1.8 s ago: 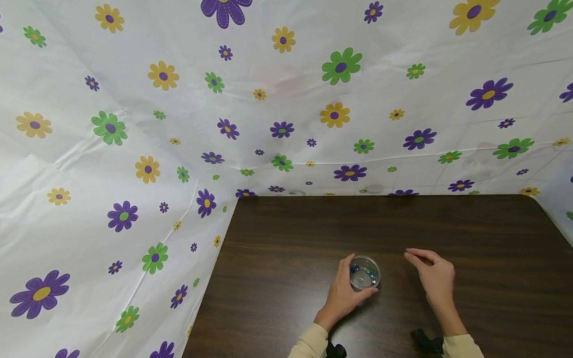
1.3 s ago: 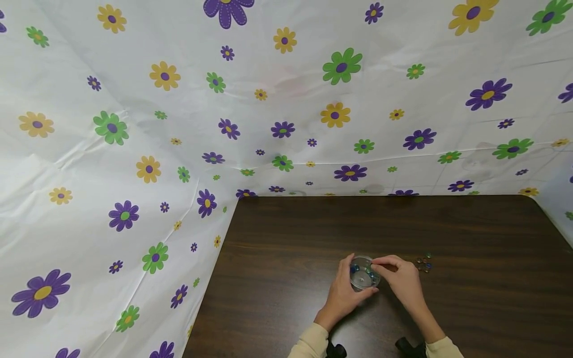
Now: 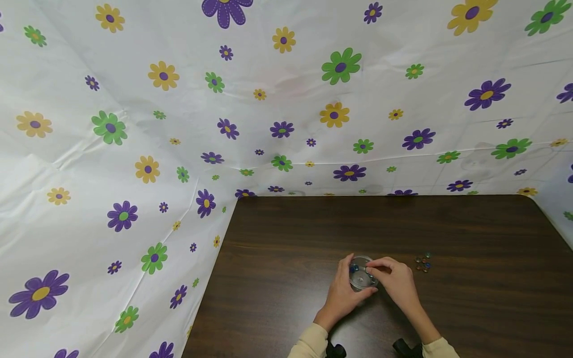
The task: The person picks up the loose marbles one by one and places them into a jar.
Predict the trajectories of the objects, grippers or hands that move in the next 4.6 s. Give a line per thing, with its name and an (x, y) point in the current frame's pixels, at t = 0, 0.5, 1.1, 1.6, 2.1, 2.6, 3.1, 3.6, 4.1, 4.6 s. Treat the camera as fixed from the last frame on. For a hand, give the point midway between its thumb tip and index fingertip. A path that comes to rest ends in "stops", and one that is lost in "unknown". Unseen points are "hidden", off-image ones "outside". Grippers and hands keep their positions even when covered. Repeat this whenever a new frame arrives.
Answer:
right hand: (372, 269) (373, 268) (372, 268) (376, 266) (395, 262) (433, 261) (443, 258) (440, 253) (435, 252) (435, 252)

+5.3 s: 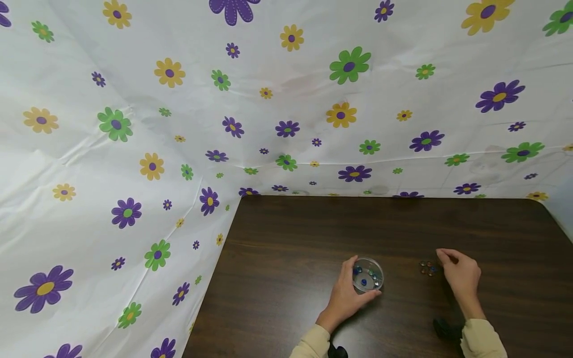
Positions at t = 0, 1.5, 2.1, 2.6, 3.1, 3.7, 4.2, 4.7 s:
teal glass marble: (438, 253) (374, 263) (370, 268) hidden hidden hidden hidden hidden
right hand: (446, 252) (378, 263) (376, 268) (376, 269) (376, 269) (381, 268) (402, 266) (440, 264)

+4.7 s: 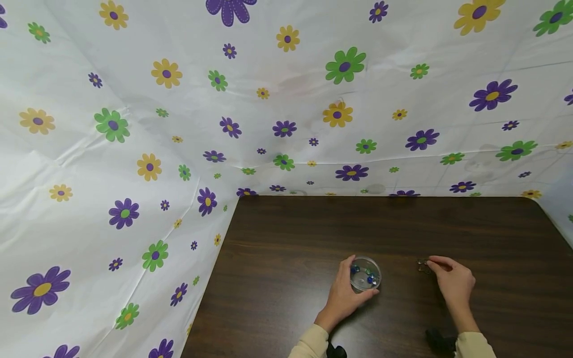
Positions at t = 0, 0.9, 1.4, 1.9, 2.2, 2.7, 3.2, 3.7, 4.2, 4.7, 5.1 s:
blue glass marble: hidden (429, 265) (429, 265) (434, 262) (435, 263) (428, 256) (407, 256) (384, 260) (376, 263) (369, 268) (368, 269)
right hand: (437, 262) (439, 264) (439, 266) (445, 264) (447, 264) (435, 258) (414, 259) (392, 261) (382, 264) (375, 269) (373, 270)

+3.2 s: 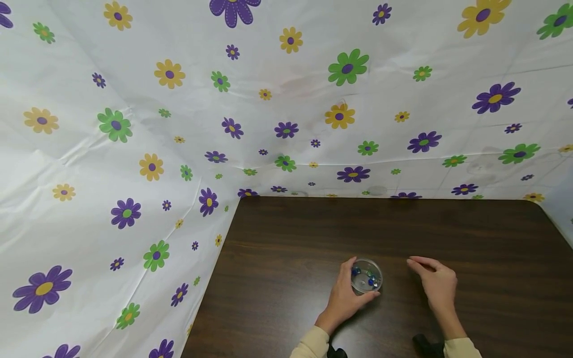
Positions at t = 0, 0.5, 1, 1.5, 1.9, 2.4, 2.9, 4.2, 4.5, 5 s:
blue glass marble: (408, 259) (386, 262) (378, 265) (370, 270) (370, 271) hidden hidden hidden hidden hidden
right hand: (416, 261) (393, 263) (383, 266) (376, 271) (375, 272) (377, 271) (388, 266) (438, 266) (439, 271) (437, 272)

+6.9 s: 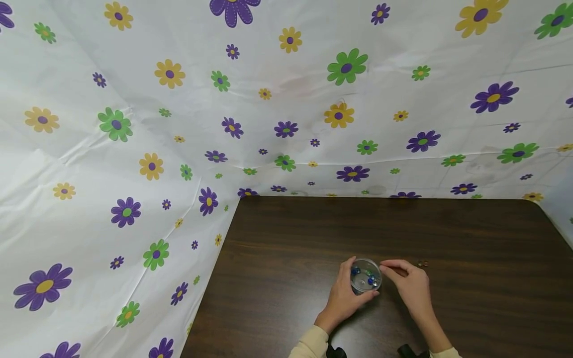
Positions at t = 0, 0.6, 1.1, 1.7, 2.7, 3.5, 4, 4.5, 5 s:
amber glass marble: (381, 265) (369, 271) hidden hidden hidden hidden hidden hidden hidden
right hand: (386, 266) (375, 272) (374, 273) (378, 271) (428, 264) (435, 270) (431, 270) (429, 270) (426, 269)

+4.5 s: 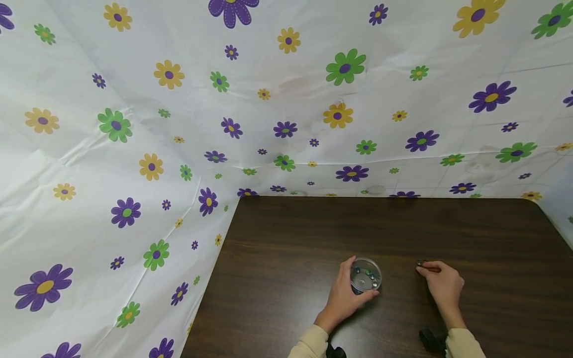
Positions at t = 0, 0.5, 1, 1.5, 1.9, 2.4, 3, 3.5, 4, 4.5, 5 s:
yellowish glass marble: (418, 268) (417, 267) (392, 260) (373, 264) (367, 268) (367, 269) hidden hidden hidden hidden hidden
right hand: (428, 269) (425, 268) (399, 261) (378, 265) (373, 269) (372, 270) (374, 271) (376, 269) (381, 267) (402, 263) (428, 265)

